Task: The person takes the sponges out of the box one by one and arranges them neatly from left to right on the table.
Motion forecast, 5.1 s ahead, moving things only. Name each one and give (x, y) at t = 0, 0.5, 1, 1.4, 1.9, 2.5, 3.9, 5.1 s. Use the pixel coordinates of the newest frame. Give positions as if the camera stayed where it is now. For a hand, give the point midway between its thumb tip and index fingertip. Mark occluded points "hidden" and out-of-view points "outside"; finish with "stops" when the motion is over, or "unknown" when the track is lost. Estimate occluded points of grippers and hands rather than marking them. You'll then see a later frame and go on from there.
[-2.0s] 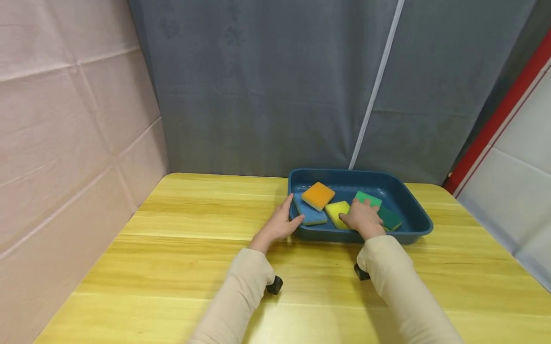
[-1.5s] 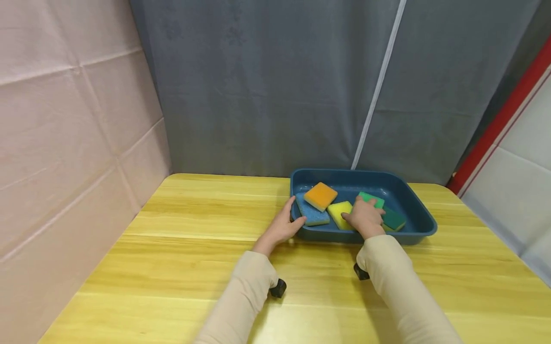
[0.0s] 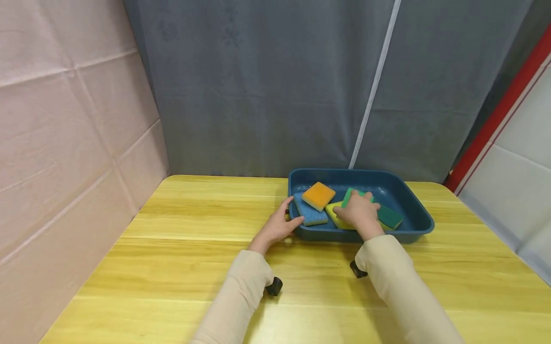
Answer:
light green sponge: (356, 200) (346, 201) (333, 212) (325, 227) (317, 254) (311, 270) (310, 274) (312, 275)
right hand: (347, 201) (339, 203) (325, 215) (316, 234) (307, 262) (302, 277) (298, 269) (311, 218)

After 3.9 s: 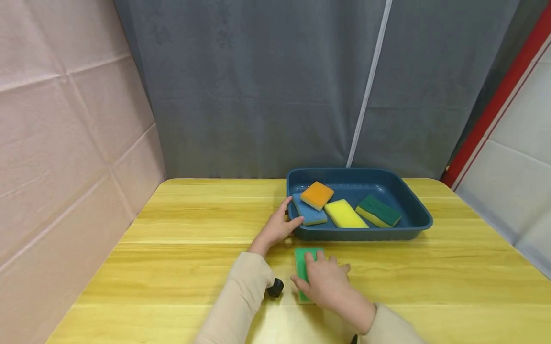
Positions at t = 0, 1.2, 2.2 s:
right hand: (299, 270) (311, 218) (308, 197)

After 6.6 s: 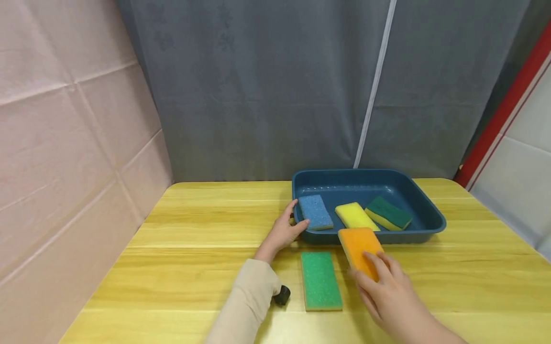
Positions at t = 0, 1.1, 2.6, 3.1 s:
orange sponge: (364, 253) (360, 275) (361, 279) (361, 279)
right hand: (354, 284) (348, 297) (354, 271) (371, 220)

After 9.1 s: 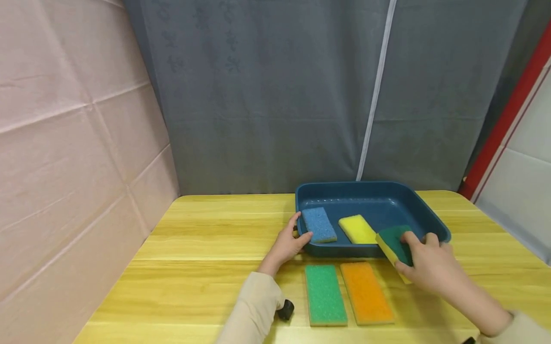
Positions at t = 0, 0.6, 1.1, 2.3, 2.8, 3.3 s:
dark green and yellow sponge: hidden (403, 266) (402, 277) (400, 287) stops

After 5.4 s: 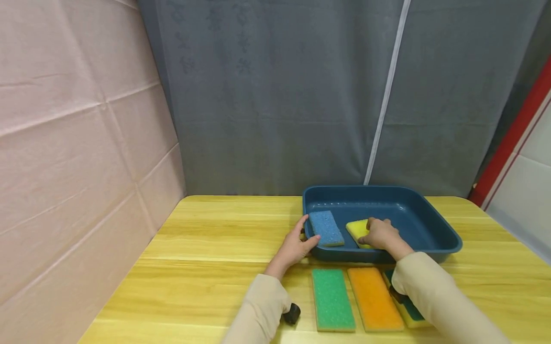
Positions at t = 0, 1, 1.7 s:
right hand: (366, 238) (366, 238) (373, 229)

